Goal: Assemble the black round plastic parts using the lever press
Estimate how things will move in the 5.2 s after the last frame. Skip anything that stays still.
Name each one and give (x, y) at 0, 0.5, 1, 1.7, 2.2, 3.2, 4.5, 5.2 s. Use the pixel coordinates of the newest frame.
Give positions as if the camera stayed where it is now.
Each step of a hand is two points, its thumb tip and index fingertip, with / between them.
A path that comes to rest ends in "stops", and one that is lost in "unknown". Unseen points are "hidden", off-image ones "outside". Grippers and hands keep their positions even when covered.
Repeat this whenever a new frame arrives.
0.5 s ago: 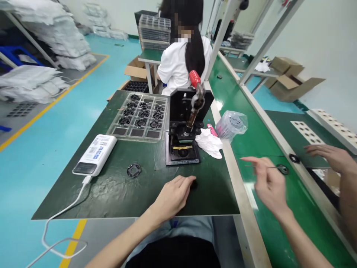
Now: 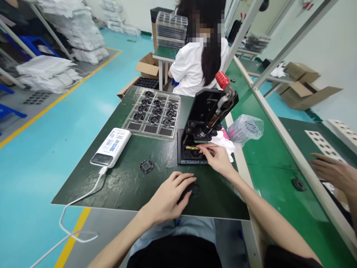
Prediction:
thin white stick tool: (210, 147) (226, 161) (218, 152) (205, 144) (223, 185) (207, 184) (203, 183) (200, 183)
left hand: (189, 192)/(199, 180) (201, 203)/(195, 180) (201, 202)/(197, 181) (196, 201)/(198, 181) (198, 199)/(196, 178) (197, 199)/(195, 177) (200, 201)/(195, 178) (198, 199)/(193, 175)
right hand: (200, 146)/(196, 149) (215, 160)/(208, 159) (209, 153)/(203, 154) (201, 146)/(198, 150) (211, 187)/(211, 193) (201, 184)/(199, 189) (210, 186)/(203, 178) (199, 185)/(198, 188)

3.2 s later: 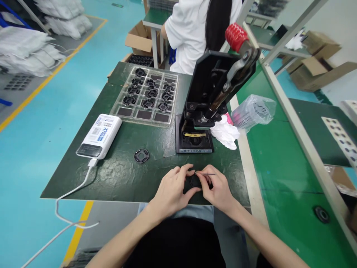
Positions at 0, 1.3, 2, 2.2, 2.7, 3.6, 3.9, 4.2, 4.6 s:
press lever with red handle: (237, 37) (237, 37) (237, 37) (237, 37) (237, 37) (237, 37) (235, 37) (283, 75) (315, 45)
thin white stick tool: (207, 174) (203, 175) (200, 174) (199, 173) (244, 167) hidden hidden hidden hidden
black round plastic part: (193, 181) (194, 183) (191, 181) (190, 180) (196, 182) (198, 141) stops
left hand: (196, 189)/(194, 167) (198, 191)/(193, 168) (197, 189)/(191, 166) (195, 188)/(191, 166) (196, 190)/(191, 167) (196, 147)/(191, 132) (196, 148)/(187, 135) (196, 148)/(184, 133) (196, 148)/(182, 137)
right hand: (200, 175)/(198, 179) (210, 177)/(202, 170) (198, 176)/(197, 179) (197, 175)/(196, 182) (231, 166)/(224, 167) (292, 140)/(270, 148) (274, 48)/(251, 52) (238, 111)/(243, 99) (284, 54)/(313, 17)

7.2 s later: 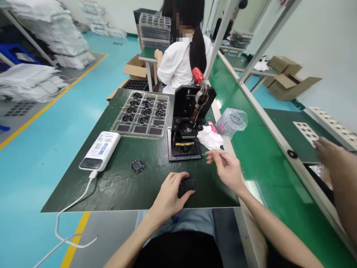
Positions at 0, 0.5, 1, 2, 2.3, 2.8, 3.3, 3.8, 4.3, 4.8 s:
thin white stick tool: (215, 153) (189, 143) (190, 143) (200, 174) (199, 175) (194, 177) (223, 170) (197, 177) stops
right hand: (213, 153)/(207, 155) (186, 143)/(183, 145) (190, 142)/(185, 145) (193, 175)/(192, 180) (193, 175)/(192, 180) (192, 177)/(191, 182) (210, 170)/(203, 168) (205, 178)/(195, 169) (201, 179)/(191, 170) (200, 179)/(199, 167)

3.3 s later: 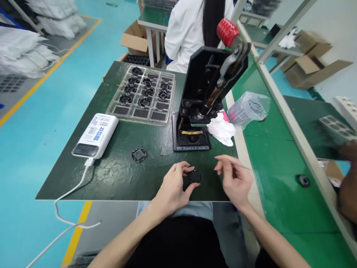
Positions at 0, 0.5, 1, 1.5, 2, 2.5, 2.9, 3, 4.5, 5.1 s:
press lever with red handle: (228, 32) (228, 32) (228, 32) (228, 32) (228, 32) (228, 32) (228, 32) (228, 32) (228, 32) (236, 17)
thin white stick tool: (238, 165) (206, 171) (203, 170) (205, 169) (204, 170) (203, 172) (275, 166) (320, 164) (204, 198) outside
black round plastic part: (195, 176) (195, 176) (195, 176) (195, 176) (194, 177) (193, 177) (195, 177) (196, 176) (193, 137) (193, 137)
black round plastic part: (270, 138) (270, 138) (270, 138) (270, 138) (270, 138) (270, 138) (270, 138) (270, 138) (197, 174) (197, 175)
left hand: (194, 183)/(191, 168) (195, 183)/(192, 168) (195, 183)/(192, 169) (194, 182)/(192, 168) (194, 182)/(193, 168) (193, 182)/(193, 168) (196, 181)/(193, 169) (195, 181)/(192, 168) (190, 163)/(198, 154) (188, 162)/(189, 149)
right hand: (221, 163)/(213, 160) (214, 172)/(206, 162) (210, 173)/(201, 164) (208, 172)/(210, 160) (206, 173)/(200, 167) (202, 170)/(198, 176) (260, 160)/(248, 162) (296, 163)/(279, 168) (217, 186)/(205, 187) outside/(229, 8)

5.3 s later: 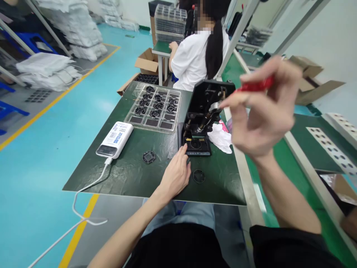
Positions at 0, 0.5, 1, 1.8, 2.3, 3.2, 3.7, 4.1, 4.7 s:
press lever with red handle: (257, 85) (261, 79) (221, 70) stops
thin white stick tool: (241, 89) (256, 84) hidden hidden (189, 156) (287, 148) (222, 142) (203, 136) (218, 167)
black round plastic part: (196, 144) (196, 144) (196, 144) (199, 142) (202, 142) (242, 150) (277, 158) stops
black round plastic part: (199, 176) (199, 176) (198, 176) (195, 177) (194, 179) (195, 142) (197, 168) (195, 179) (195, 176)
left hand: (188, 165)/(193, 155) (187, 166)/(192, 157) (196, 178)/(196, 169) (195, 183)/(198, 172) (196, 184)/(198, 173) (196, 147)/(193, 139) (196, 172)/(197, 160) (195, 184)/(198, 171) (197, 183)/(195, 169)
right hand: (244, 92)/(226, 97) (241, 93)/(224, 97) (240, 139)/(231, 144) (192, 151)/(188, 152) (198, 153)/(193, 153) (276, 149)/(272, 149) (215, 140)/(210, 141) (202, 136)/(198, 140) (209, 167)/(209, 174)

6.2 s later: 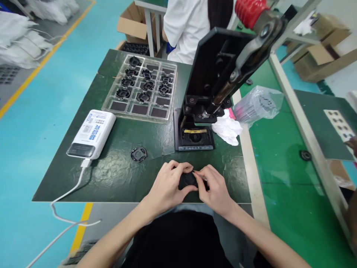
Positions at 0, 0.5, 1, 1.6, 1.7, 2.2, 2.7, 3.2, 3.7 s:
thin white stick tool: (199, 174) (222, 181) (196, 172) (194, 174) (200, 173) (202, 172) (201, 172) (198, 175) (233, 157)
right hand: (198, 175)/(196, 181) (224, 174)/(215, 162) (206, 173)/(197, 173) (197, 175)/(192, 176) (198, 173)/(194, 174) (198, 171)/(195, 174) (197, 172)/(194, 174) (196, 174)/(192, 178) (225, 161)/(222, 166)

